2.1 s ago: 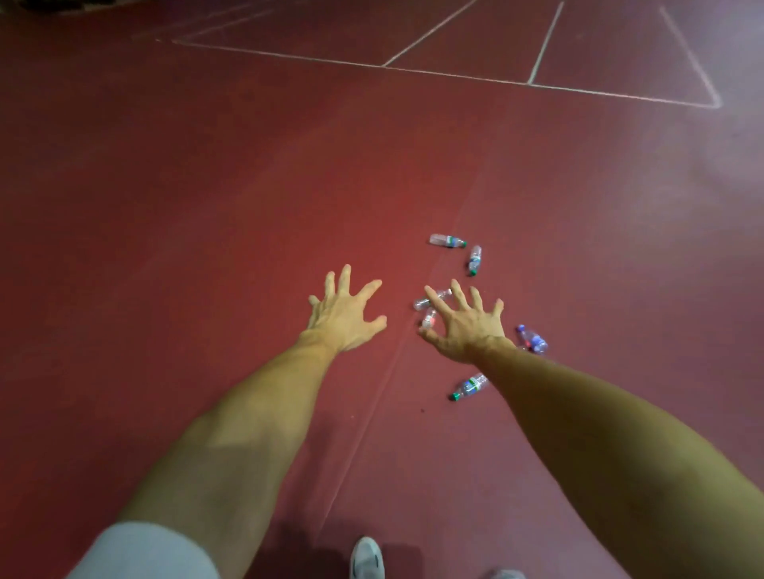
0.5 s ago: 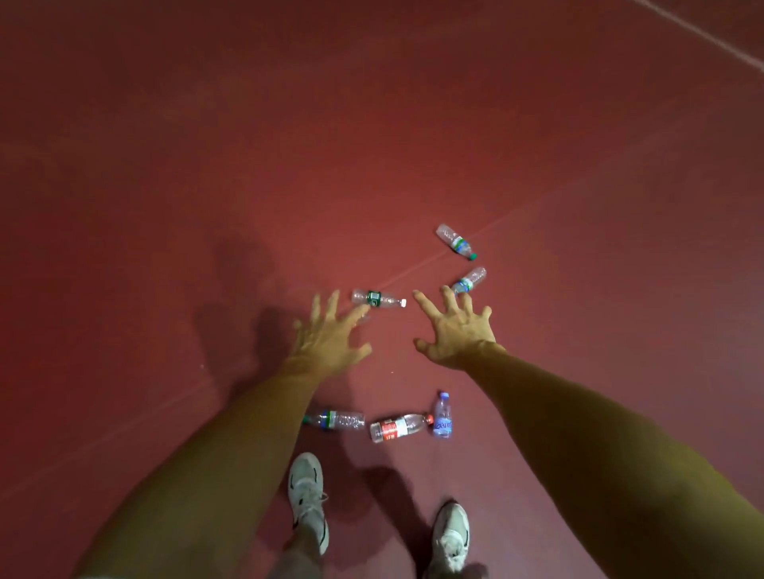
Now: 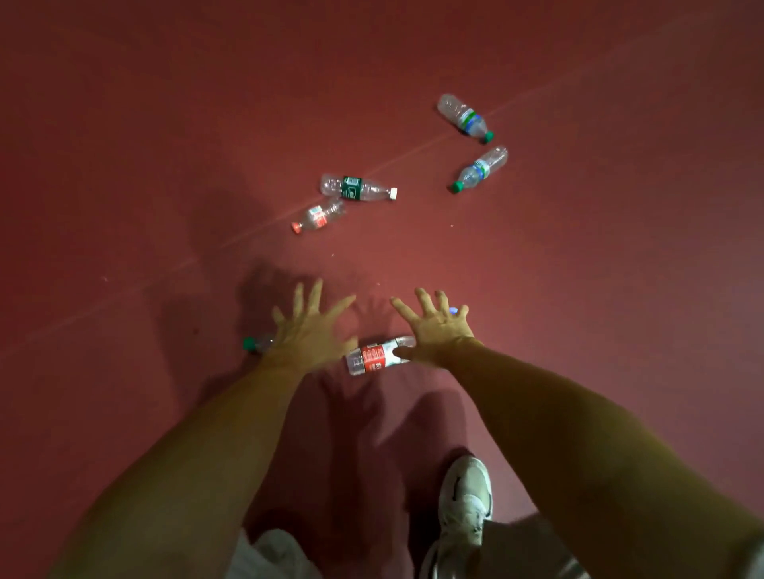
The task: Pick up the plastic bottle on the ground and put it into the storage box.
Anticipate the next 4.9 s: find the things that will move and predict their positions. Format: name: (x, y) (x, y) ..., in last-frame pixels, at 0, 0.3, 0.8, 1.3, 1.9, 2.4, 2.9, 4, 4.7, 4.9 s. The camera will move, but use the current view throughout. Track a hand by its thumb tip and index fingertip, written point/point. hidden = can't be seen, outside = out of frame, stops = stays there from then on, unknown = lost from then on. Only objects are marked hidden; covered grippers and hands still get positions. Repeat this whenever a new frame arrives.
large clear bottle with green cap and blue-green label: (265, 345) (265, 345) (265, 345) (313, 375) (312, 374) (320, 377) (328, 375) (267, 310) hidden hidden
large clear bottle with red cap and red-white label: (388, 355) (388, 355) (388, 355) (386, 351) (374, 364) (376, 363) (385, 362) (345, 288) hidden hidden
left hand: (356, 337)/(353, 290) (346, 366)/(338, 329) (328, 364)/(314, 330) (325, 374)/(319, 340) (322, 375)/(317, 339) (332, 375)/(326, 340) (340, 380)/(331, 340) (284, 316)/(267, 259) unknown
right hand: (393, 347)/(394, 291) (372, 382)/(373, 336) (358, 373)/(364, 330) (360, 375)/(367, 335) (356, 370)/(370, 332) (373, 370)/(359, 343) (385, 385)/(368, 342) (346, 311)/(326, 253) unknown

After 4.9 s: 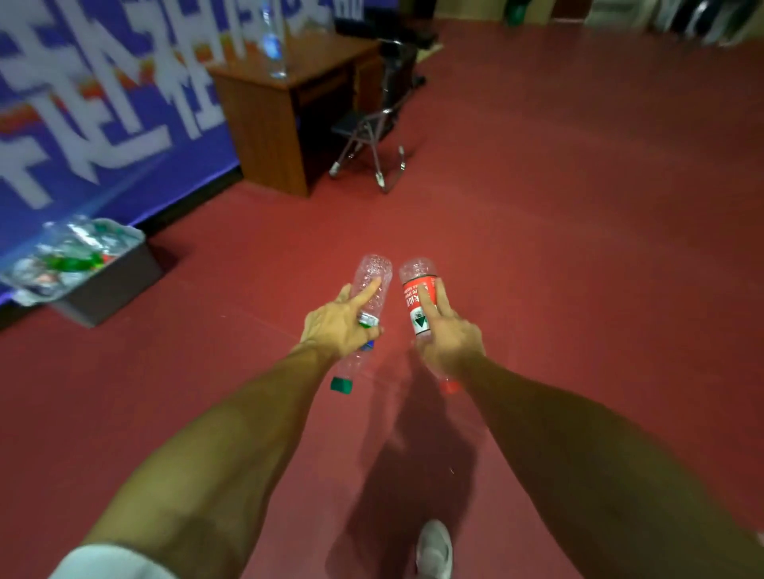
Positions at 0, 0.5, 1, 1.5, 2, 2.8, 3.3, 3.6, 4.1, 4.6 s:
large clear bottle with green cap and blue-green label: (364, 320) (223, 220) (68, 184) (16, 147) outside (2, 213) (41, 253) stops
large clear bottle with red cap and red-white label: (426, 320) (284, 204) (138, 161) (84, 128) (34, 100) (40, 198) (69, 239) (68, 237) stops
left hand: (386, 324)/(381, 272) (244, 223)/(225, 183) (91, 186)/(60, 152) (38, 146)/(3, 122) outside (14, 208)/outside (53, 248)/(24, 241) (57, 245)/(28, 236) (58, 247)/(33, 242) (55, 247)/(32, 241)
right hand: (425, 338)/(425, 289) (285, 224)/(271, 184) (146, 180)/(113, 149) (91, 143)/(56, 120) (43, 113)/(7, 93) (47, 204)/(20, 194) (69, 247)/(50, 234) (68, 244)/(54, 229) (58, 237)/(64, 231) (57, 236)/(52, 225)

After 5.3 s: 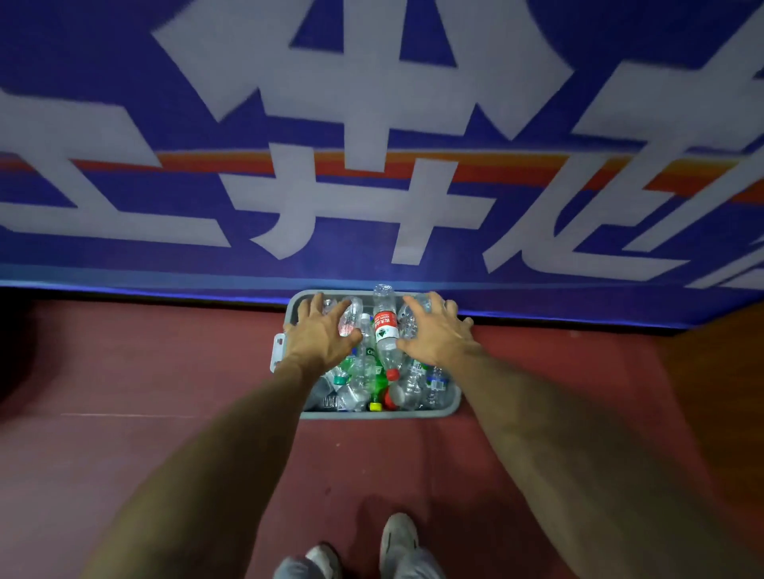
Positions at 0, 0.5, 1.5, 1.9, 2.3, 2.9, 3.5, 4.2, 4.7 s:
left hand: (358, 329)/(346, 297) (361, 317)/(362, 243) unknown
right hand: (395, 341)/(408, 293) (439, 357)/(487, 280) unknown

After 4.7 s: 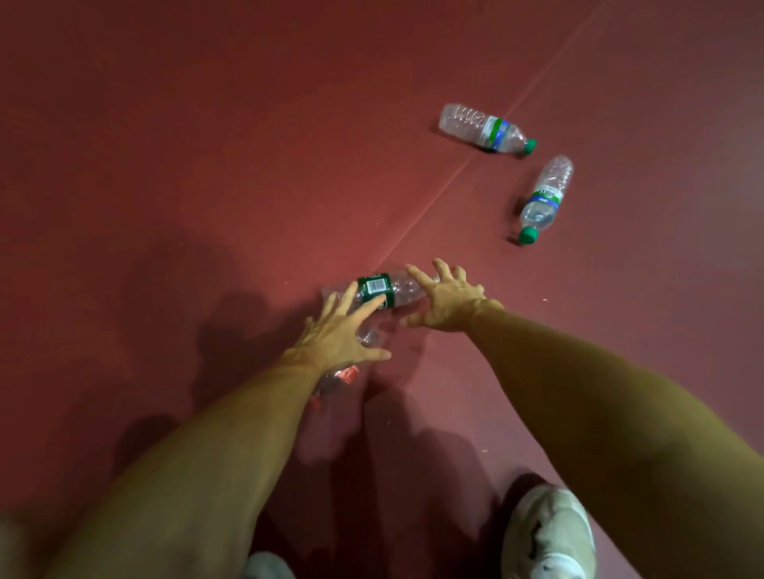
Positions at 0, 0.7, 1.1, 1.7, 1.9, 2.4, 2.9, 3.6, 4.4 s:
small clear bottle with red cap and red label: (344, 371) (327, 348) (327, 348) (315, 338) (316, 339) (272, 236) hidden hidden hidden
clear bottle with white cap and dark green label: (382, 290) (374, 307) (378, 301) (374, 295) (373, 295) (377, 163) hidden hidden hidden
left hand: (391, 356)/(382, 290) (334, 356)/(342, 311) (331, 357)/(339, 310) (320, 354)/(319, 301) (322, 354)/(320, 303) (295, 255)/(264, 167) unknown
right hand: (401, 322)/(411, 261) (385, 331)/(376, 280) (382, 333)/(364, 278) (377, 328)/(352, 281) (392, 312)/(352, 279) (372, 215)/(347, 120) unknown

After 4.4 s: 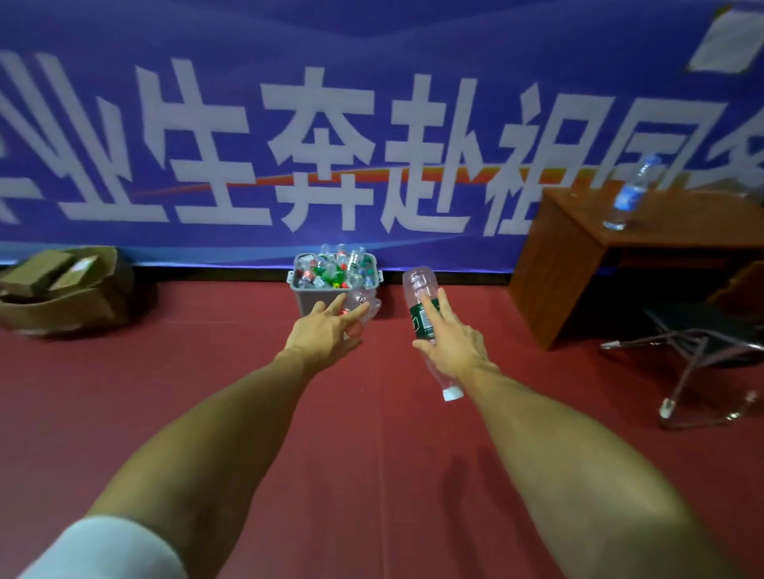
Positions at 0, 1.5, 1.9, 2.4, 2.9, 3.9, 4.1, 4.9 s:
small clear bottle with red cap and red label: (357, 313) (341, 173) (329, 184) (332, 242) (335, 251) (334, 250) (334, 250) hidden
clear bottle with white cap and dark green label: (430, 328) (374, 177) (363, 187) (353, 239) (350, 244) (346, 244) (347, 234) hidden
left hand: (363, 334)/(368, 300) (347, 182)/(343, 171) (334, 190)/(331, 183) (337, 244)/(333, 238) (341, 253)/(335, 244) (335, 247)/(327, 239) (332, 226)/(326, 219) (382, 151)/(388, 141)
right hand: (415, 341)/(425, 289) (370, 188)/(368, 168) (359, 195)/(360, 180) (347, 243)/(350, 234) (344, 246)/(351, 236) (345, 247)/(345, 235) (349, 226)/(349, 216) (398, 161)/(410, 148)

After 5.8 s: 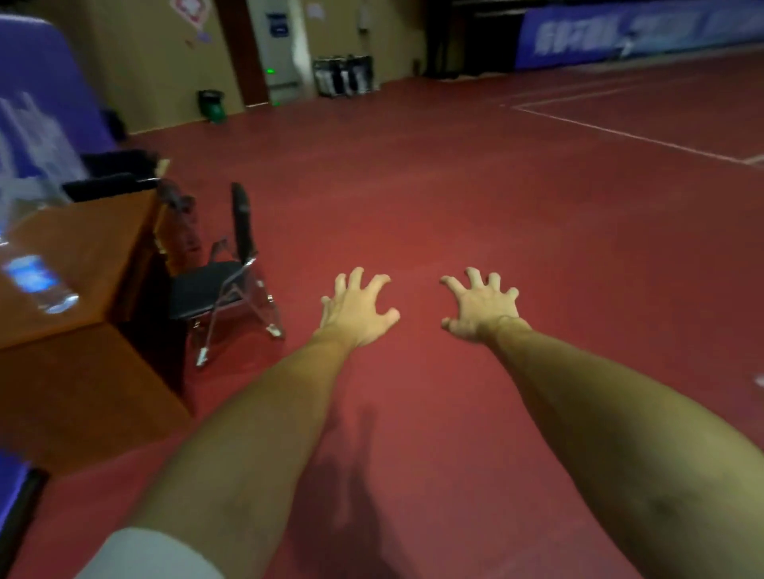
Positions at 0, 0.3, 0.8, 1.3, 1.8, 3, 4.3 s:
left hand: (389, 312)/(382, 281) (529, 286)/(528, 260) (706, 283)/(711, 263) outside outside outside outside
right hand: (434, 320)/(437, 276) (569, 307)/(581, 270) (752, 316)/outside outside outside outside outside

